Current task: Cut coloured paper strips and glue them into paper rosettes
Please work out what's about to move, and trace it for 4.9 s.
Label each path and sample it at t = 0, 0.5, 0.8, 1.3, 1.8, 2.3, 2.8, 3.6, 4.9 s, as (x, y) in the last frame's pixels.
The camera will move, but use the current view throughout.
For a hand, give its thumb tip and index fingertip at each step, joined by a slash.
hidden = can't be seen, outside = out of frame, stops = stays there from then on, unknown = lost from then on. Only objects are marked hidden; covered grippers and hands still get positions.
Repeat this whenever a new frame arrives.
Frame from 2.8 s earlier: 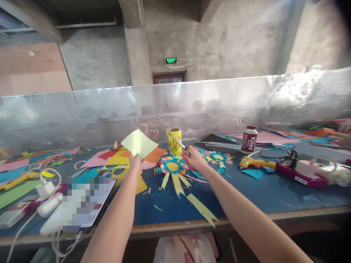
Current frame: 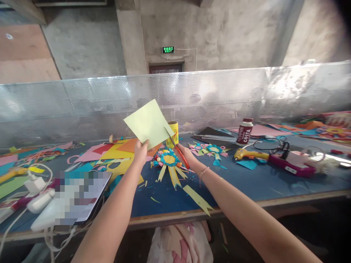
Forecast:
pale green paper sheet: (149, 125) (154, 127) (156, 127) (155, 127) (158, 128) (158, 128) (158, 128) (161, 129) (166, 134)
red-handled scissors: (177, 150) (178, 149) (178, 148) (178, 149) (179, 148) (179, 147) (179, 147) (180, 145) (183, 143)
left hand: (149, 139)/(148, 137) (152, 141)/(151, 139) (152, 141)/(152, 139) (153, 140)/(153, 140) (155, 141)/(155, 141) (156, 141)/(156, 140) (157, 141)/(156, 140) (160, 142)/(158, 143) (164, 146)/(163, 146)
right hand: (173, 149)/(176, 152) (172, 148)/(177, 152) (172, 147)/(177, 152) (172, 147)/(177, 153) (173, 146)/(175, 151) (174, 145)/(176, 151) (173, 145)/(175, 150) (175, 143)/(179, 151) (178, 140)/(179, 147)

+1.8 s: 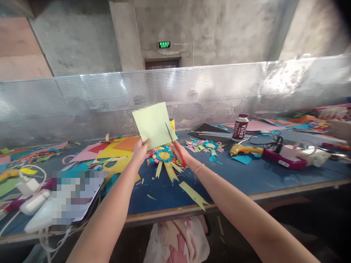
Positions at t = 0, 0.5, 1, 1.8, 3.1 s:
pale green paper sheet: (154, 126) (154, 126) (154, 126) (157, 127) (162, 132)
left hand: (151, 138)/(151, 138) (152, 138)/(152, 137) (153, 138)/(152, 138) (156, 140)/(154, 140) (160, 143)/(159, 144)
right hand: (169, 143)/(172, 149) (170, 143)/(172, 149) (169, 142)/(172, 148) (171, 141)/(175, 148) (174, 137)/(176, 144)

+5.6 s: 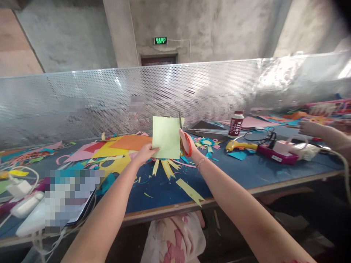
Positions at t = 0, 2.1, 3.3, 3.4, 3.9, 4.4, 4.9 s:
pale green paper sheet: (166, 137) (141, 145) (135, 145) stops
pale green paper strip: hidden hidden (163, 145) (163, 146) (161, 146) (174, 145) (178, 139)
blue and yellow paper rosette with tails: (163, 160) (163, 160) (163, 160) (163, 160) (163, 160) (161, 154) (165, 151)
left hand: (163, 148)/(162, 149) (138, 145)/(138, 142) (161, 147)/(157, 144) (161, 147)/(157, 144) (163, 148)/(162, 141) (153, 150)/(147, 151) (156, 150)/(153, 143)

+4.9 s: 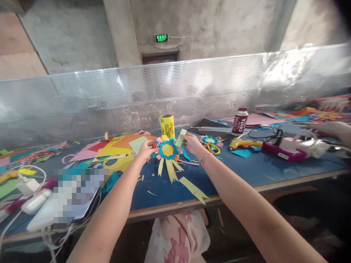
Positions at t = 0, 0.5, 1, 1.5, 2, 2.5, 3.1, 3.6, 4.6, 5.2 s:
pale green paper strip: (181, 137) (186, 132) (182, 134) (181, 134) (180, 135) (179, 136) stops
right hand: (179, 134)/(181, 135) (184, 129)/(187, 130) (181, 134)/(182, 133) (180, 136)/(180, 134) (179, 138)/(179, 136) (178, 139)/(178, 138) (178, 140)/(179, 138) (175, 141)/(176, 139) (175, 139)/(173, 139) (176, 138)/(175, 138)

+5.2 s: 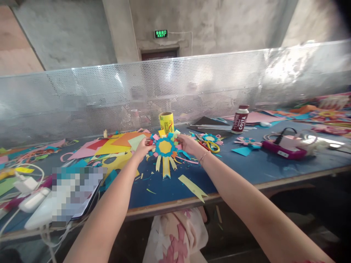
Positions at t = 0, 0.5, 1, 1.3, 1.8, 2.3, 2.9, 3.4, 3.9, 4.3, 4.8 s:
red-handled scissors: (201, 142) (201, 142) (201, 142) (201, 142) (199, 145) (198, 138) (161, 139) (159, 141) (160, 144) stops
pale green paper strip: (176, 134) (177, 135) (177, 135) (167, 142) (154, 139) (151, 138) (141, 131) (141, 130) (146, 131) stops
blue and yellow paper rosette with tails: (165, 147) (166, 147) (160, 151) (157, 150) stops
left hand: (156, 146)/(152, 140) (157, 146)/(153, 140) (151, 141)/(146, 137) (168, 147)/(165, 145) (159, 141)/(155, 141) (154, 138)/(150, 139) (145, 132)/(143, 131) (145, 131)/(143, 130) (150, 132)/(147, 132) stops
right hand: (176, 135)/(174, 136) (174, 139)/(174, 137) (178, 134)/(179, 133) (167, 143)/(168, 141) (198, 142)/(200, 139) (195, 137)/(202, 135) (159, 148)/(162, 138) (156, 149)/(160, 141) (156, 147)/(159, 141) stops

